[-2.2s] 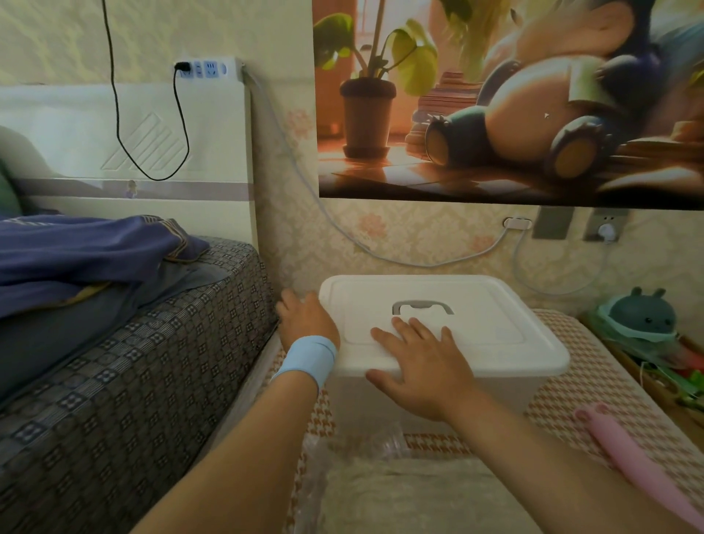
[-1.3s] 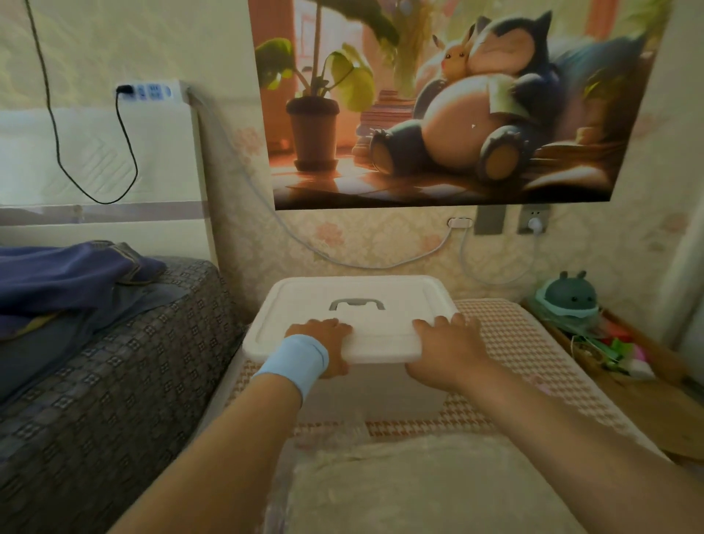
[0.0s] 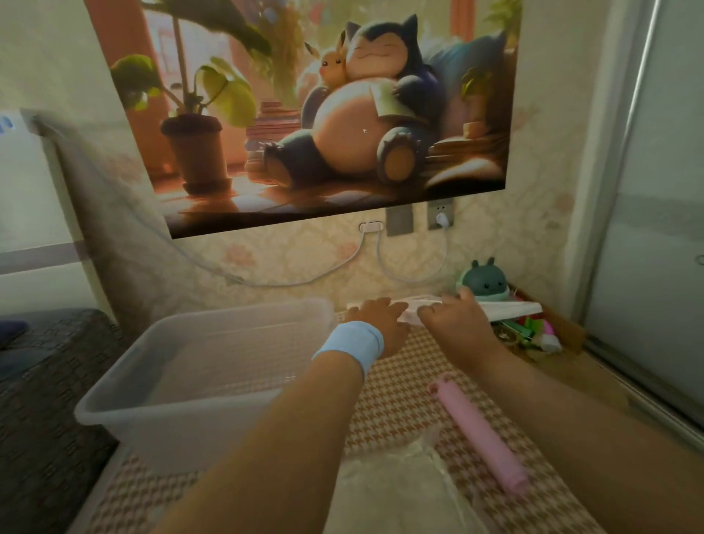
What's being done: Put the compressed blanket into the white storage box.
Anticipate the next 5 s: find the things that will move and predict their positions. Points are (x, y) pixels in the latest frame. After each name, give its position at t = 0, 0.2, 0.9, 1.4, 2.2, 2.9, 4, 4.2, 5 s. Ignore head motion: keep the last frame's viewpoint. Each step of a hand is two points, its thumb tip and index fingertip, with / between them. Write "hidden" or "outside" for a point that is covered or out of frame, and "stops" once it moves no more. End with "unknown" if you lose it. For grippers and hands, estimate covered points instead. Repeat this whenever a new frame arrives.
white lid with gray handle: (440, 309) (432, 330) (435, 347) stops
translucent plastic storage box: (215, 380) (215, 380) (215, 380) (254, 372) (245, 380) stops
cream blanket in vacuum bag: (380, 495) (380, 495) (380, 495) (380, 495) outside outside (398, 388) (357, 379) (334, 433)
left hand: (407, 321)/(403, 300) (394, 343)/(390, 319) (268, 380)/(262, 363) (193, 408)/(201, 389) outside/(166, 523) outside/(177, 523) (133, 205)/(120, 178) (141, 236)/(136, 211) (221, 352)/(232, 291)
right hand: (450, 331)/(439, 327) (433, 374)/(423, 357) (293, 391)/(309, 390) (265, 413)/(238, 404) outside/(233, 477) outside/(189, 505) (162, 173)/(112, 164) (172, 208)/(127, 185) (258, 319)/(268, 278)

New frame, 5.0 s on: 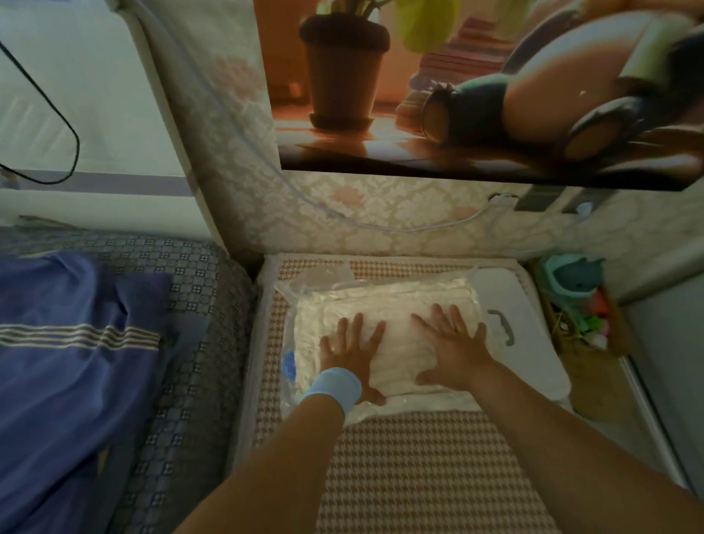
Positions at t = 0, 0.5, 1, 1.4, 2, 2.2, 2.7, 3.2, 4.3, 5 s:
cream blanket in vacuum bag: (387, 344) (381, 338) (378, 341) (373, 337) (381, 341) stops
left hand: (381, 398)/(380, 321) (375, 385)/(379, 312) (358, 346)/(363, 304) (343, 368)/(339, 301) (344, 375)/(343, 318) (369, 360)/(360, 313) (386, 376)/(388, 312) (388, 376)/(387, 313) (339, 381)/(337, 315) (505, 346)/(503, 336)
right hand: (414, 377)/(414, 312) (399, 367)/(404, 309) (391, 357)/(397, 312) (367, 376)/(359, 313) (363, 379)/(361, 321) (387, 360)/(371, 320) (412, 374)/(404, 309) (409, 366)/(406, 310) (348, 377)/(354, 314) (517, 365)/(515, 347)

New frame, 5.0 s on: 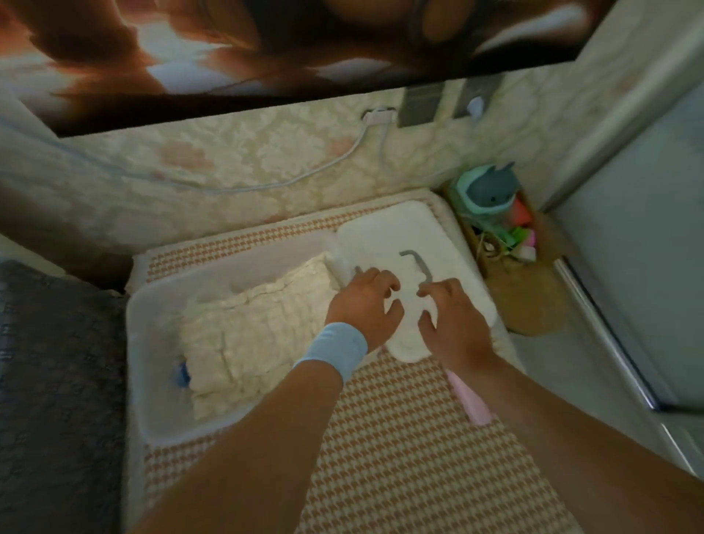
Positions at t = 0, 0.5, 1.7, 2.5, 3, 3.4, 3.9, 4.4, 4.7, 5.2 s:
white lid with gray handle: (414, 270) (414, 270) (414, 270) (414, 270) (414, 270) (414, 270) (414, 270) (414, 270) (437, 285) (468, 270)
pink hand pump: (470, 401) (461, 375) (289, 339) (297, 362) stops
small white sealing clip: (193, 525) (193, 525) (193, 525) (193, 525) (198, 515) (202, 414) (272, 355) (325, 310) stops
left hand: (398, 298)/(398, 285) (458, 392)/(469, 365) (256, 369)/(251, 322) outside (182, 530)/(191, 521) (143, 453)/(152, 445) (346, 335)/(352, 314) (427, 359)/(412, 325) (439, 340)/(403, 321) (450, 322)/(446, 291)
right hand: (424, 314)/(419, 294) (465, 404)/(479, 382) (318, 346)/(302, 320) (199, 513)/(188, 500) (190, 517)/(195, 509) (181, 435)/(190, 428) (388, 314)/(375, 311) (465, 362)/(446, 329) (462, 373)/(452, 324) (472, 367)/(467, 328)

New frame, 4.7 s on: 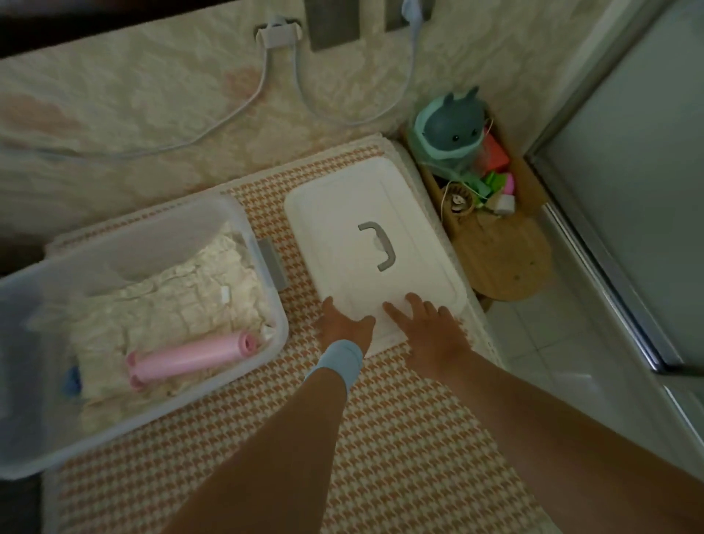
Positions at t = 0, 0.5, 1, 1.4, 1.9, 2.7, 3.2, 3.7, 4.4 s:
white lid with gray handle: (376, 249) (409, 228) (302, 155) (129, 261) (132, 292) (165, 316) (162, 315) (175, 307) (175, 307)
left hand: (371, 316)/(331, 297) (374, 295)/(370, 257) (292, 216)/(316, 141) (142, 327)/(168, 266) (155, 374)/(151, 328) (190, 359)/(174, 289) (185, 353)/(170, 292) (9, 385)/outside outside
right hand: (403, 351)/(388, 295) (413, 344)/(409, 298) (392, 245)/(369, 208) (256, 290)/(193, 268) (217, 312)/(207, 276) (246, 290)/(277, 234) (243, 284)/(237, 245) (51, 438)/(46, 358) (8, 456)/(35, 363)

